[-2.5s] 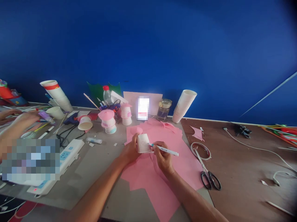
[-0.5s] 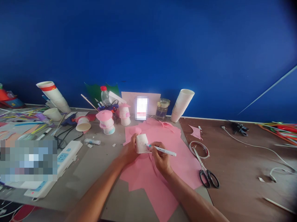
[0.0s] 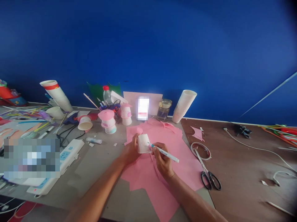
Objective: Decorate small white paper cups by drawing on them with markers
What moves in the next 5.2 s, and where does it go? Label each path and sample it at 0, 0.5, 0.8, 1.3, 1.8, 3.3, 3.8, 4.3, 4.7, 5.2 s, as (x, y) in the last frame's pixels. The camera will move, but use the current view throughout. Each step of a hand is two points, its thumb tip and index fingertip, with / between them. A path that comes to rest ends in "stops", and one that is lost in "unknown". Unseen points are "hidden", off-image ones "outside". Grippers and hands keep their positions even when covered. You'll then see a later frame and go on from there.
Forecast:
white marker with teal band: (165, 153) (161, 162) (159, 163) (157, 164) (158, 164) (159, 163) stops
right hand: (155, 147)/(153, 146) (151, 154)/(147, 152) (150, 155)/(147, 154) (148, 157)/(144, 155) (150, 155)/(146, 153) (150, 155)/(146, 153) (150, 155)/(146, 153) stops

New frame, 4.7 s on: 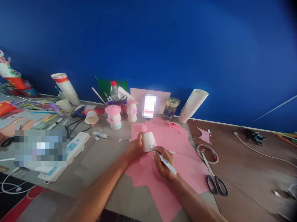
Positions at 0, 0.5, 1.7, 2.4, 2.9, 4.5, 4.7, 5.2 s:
right hand: (156, 153)/(153, 151) (156, 152)/(153, 150) (156, 153)/(152, 152) (160, 148)/(157, 145) (160, 149)/(158, 148) (157, 151)/(154, 149) stops

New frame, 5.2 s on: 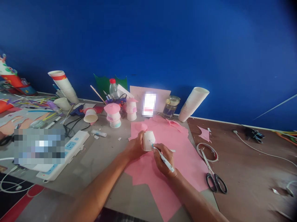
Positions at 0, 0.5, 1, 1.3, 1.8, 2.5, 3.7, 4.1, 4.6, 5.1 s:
small white paper cup with pink decoration: (148, 141) (149, 140) (149, 141) (148, 140) (149, 140) (149, 140) (148, 139) (150, 140) (156, 142) (151, 141)
white marker with teal band: (164, 159) (164, 159) (166, 158) (167, 158) (167, 156) (167, 156) (170, 149) (164, 150) (166, 149) (163, 147)
left hand: (148, 147)/(145, 133) (148, 147)/(145, 133) (149, 147)/(145, 133) (149, 146)/(144, 133) (150, 147)/(145, 133) (150, 146)/(145, 133) (150, 146)/(144, 130) (152, 148)/(145, 129) (157, 156)/(146, 128) (154, 150)/(147, 127)
right hand: (156, 149)/(153, 148) (156, 150)/(153, 147) (158, 149)/(156, 147) (159, 149)/(157, 148) (159, 148)/(157, 147) (159, 148)/(157, 147) (165, 141)/(164, 135) (158, 146)/(156, 139) (162, 144)/(160, 138) (158, 147)/(157, 139)

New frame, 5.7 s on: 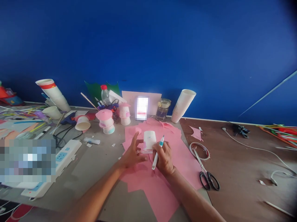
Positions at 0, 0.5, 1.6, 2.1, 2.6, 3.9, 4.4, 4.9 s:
small white paper cup with pink decoration: (149, 141) (140, 141) (141, 145) (140, 144) (141, 144) (160, 131) (159, 131) (160, 127)
white marker with teal band: (157, 154) (156, 156) (157, 159) (154, 161) (154, 158) (166, 146) (160, 147) (154, 157)
left hand: (149, 157)/(139, 131) (144, 148)/(136, 134) (145, 149)/(137, 133) (141, 145)/(140, 139) unknown
right hand: (156, 148)/(152, 148) (150, 150)/(149, 147) (153, 150)/(150, 151) (149, 153)/(147, 155) (149, 152)/(148, 153) (168, 142)/(165, 143) (160, 144)/(158, 142) (152, 150)/(147, 147)

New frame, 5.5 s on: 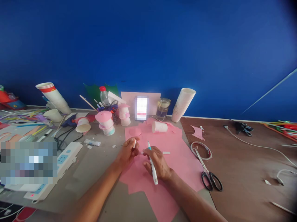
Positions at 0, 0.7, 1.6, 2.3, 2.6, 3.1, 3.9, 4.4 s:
white marker with teal band: (152, 163) (161, 152) (160, 153) (162, 149) (164, 151) (163, 151) (160, 148) (153, 145)
small white marker cap: (135, 144) (143, 145) (145, 150) hidden hidden hidden (159, 141) (154, 135)
left hand: (136, 139)/(139, 139) (142, 146)/(143, 145) (142, 150)/(148, 147) (145, 158)/(152, 147) (144, 160)/(155, 154) (146, 161)/(155, 153) (133, 143)/(138, 142) (138, 145)/(140, 144)
right hand: (144, 162)/(141, 153) (152, 146)/(151, 148) (151, 147)/(151, 151) (153, 146)/(152, 151) (154, 150)/(153, 155) (152, 151)/(151, 155) (164, 148)/(157, 139) (166, 139)/(165, 131)

